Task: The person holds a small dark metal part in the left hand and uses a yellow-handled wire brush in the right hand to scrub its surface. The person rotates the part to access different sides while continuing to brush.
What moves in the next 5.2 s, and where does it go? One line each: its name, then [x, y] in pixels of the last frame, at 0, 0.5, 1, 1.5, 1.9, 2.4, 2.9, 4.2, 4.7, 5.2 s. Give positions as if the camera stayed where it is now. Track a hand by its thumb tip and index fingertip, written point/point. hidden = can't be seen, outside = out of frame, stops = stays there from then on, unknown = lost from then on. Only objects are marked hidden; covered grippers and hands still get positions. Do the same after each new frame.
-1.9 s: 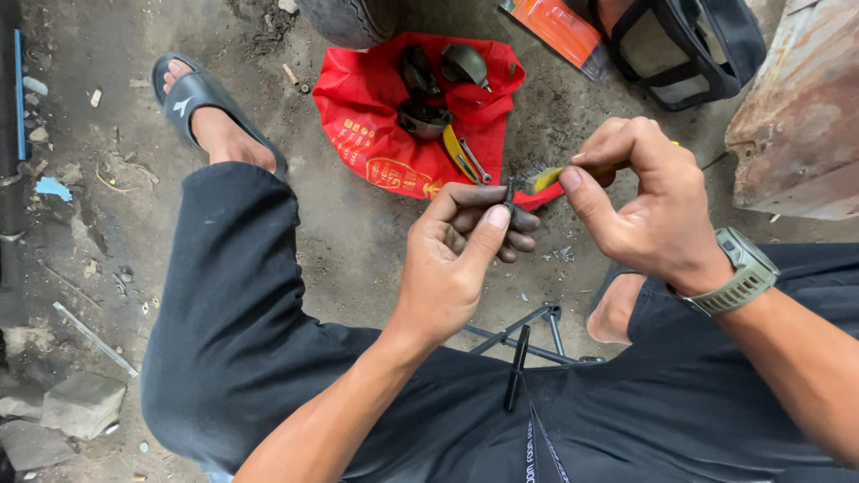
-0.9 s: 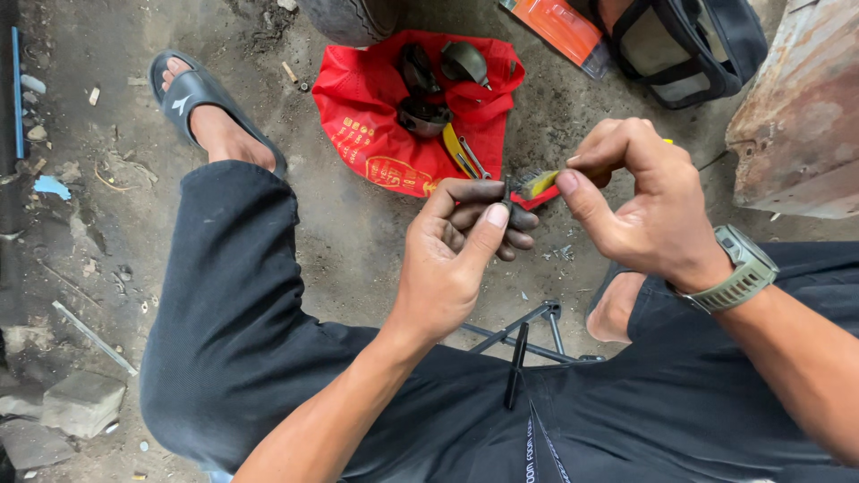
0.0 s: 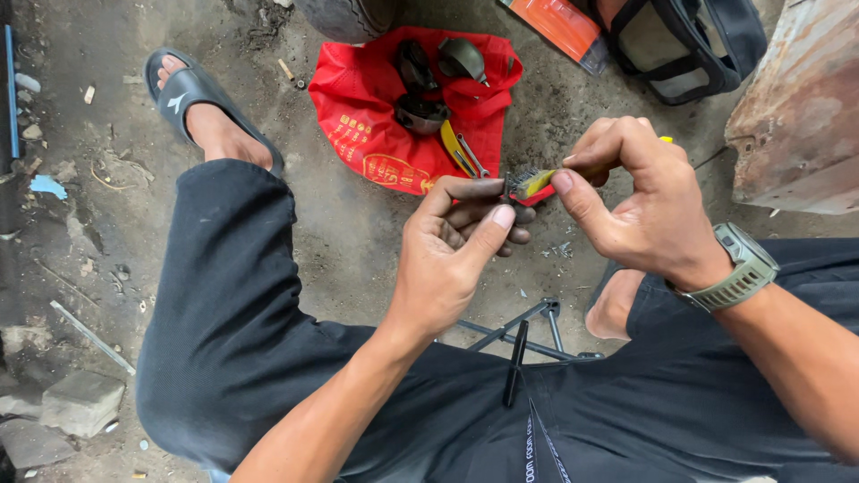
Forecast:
small dark metal bolt: [507, 189] [504, 192] [499, 188] [497, 186] [497, 189] [494, 185] [493, 184] [526, 208] [540, 207] [539, 204]
yellow-handled wire brush: [545, 180] [544, 181] [537, 184] [536, 180] [534, 185] [535, 178] [536, 178] [586, 203] [585, 188] [577, 186]
left hand: [507, 215]/[500, 195] [503, 212]/[496, 195] [497, 210]/[493, 193] [495, 207]/[492, 190] [495, 209]/[491, 193] [490, 205]/[486, 191] [493, 207]/[487, 190] [523, 223]/[519, 202] [534, 227]/[530, 209] [531, 222]/[530, 210]
right hand: [558, 174]/[589, 178] [556, 174]/[586, 178] [550, 177]/[577, 179] [549, 175]/[578, 176] [546, 180]/[573, 181] [548, 174]/[574, 174] [551, 175]/[576, 173] [602, 202]/[627, 201] [604, 186]/[624, 184] [593, 182]/[616, 183]

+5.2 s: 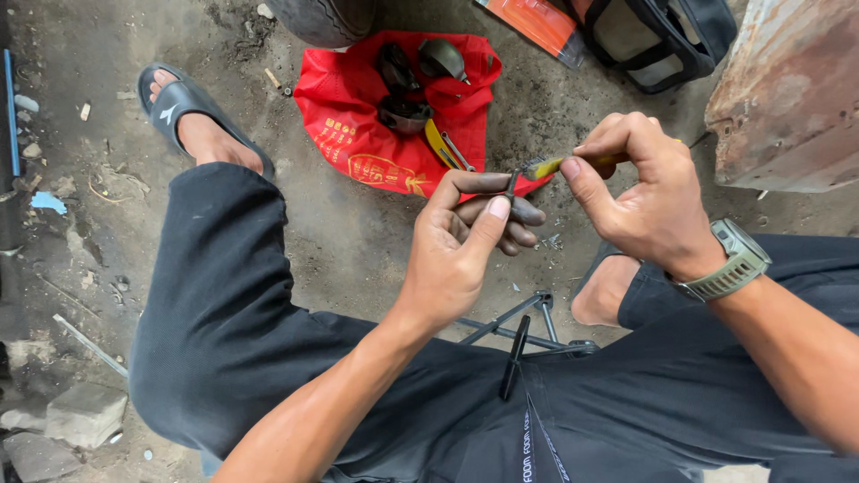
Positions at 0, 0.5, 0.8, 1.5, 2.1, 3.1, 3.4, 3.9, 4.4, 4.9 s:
yellow-handled wire brush: [552, 166] [554, 166] [552, 174] [551, 171] [543, 175] [539, 172] [534, 178] stops
right hand: [567, 162]/[590, 162] [570, 160]/[591, 160] [565, 170]/[586, 165] [567, 164]/[586, 161] [558, 169]/[582, 166] [555, 166]/[578, 163] [547, 172]/[573, 172] stops

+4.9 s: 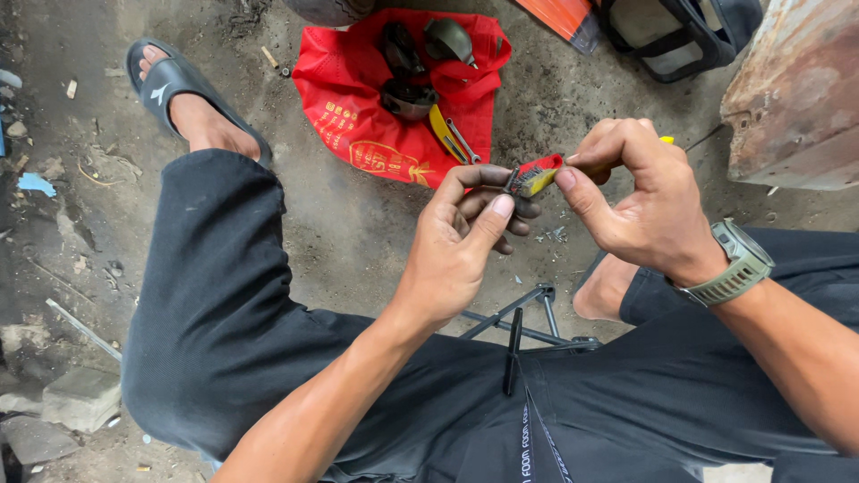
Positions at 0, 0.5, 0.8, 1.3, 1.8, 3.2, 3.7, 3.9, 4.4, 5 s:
right hand: [561, 172]/[588, 172] [557, 172]/[587, 172] [567, 164]/[590, 165] [568, 166]/[588, 163] [562, 171]/[585, 168] [557, 169]/[579, 167] [556, 167]/[578, 164] [559, 160]/[581, 163] [557, 165]/[580, 163] [553, 169]/[568, 167]

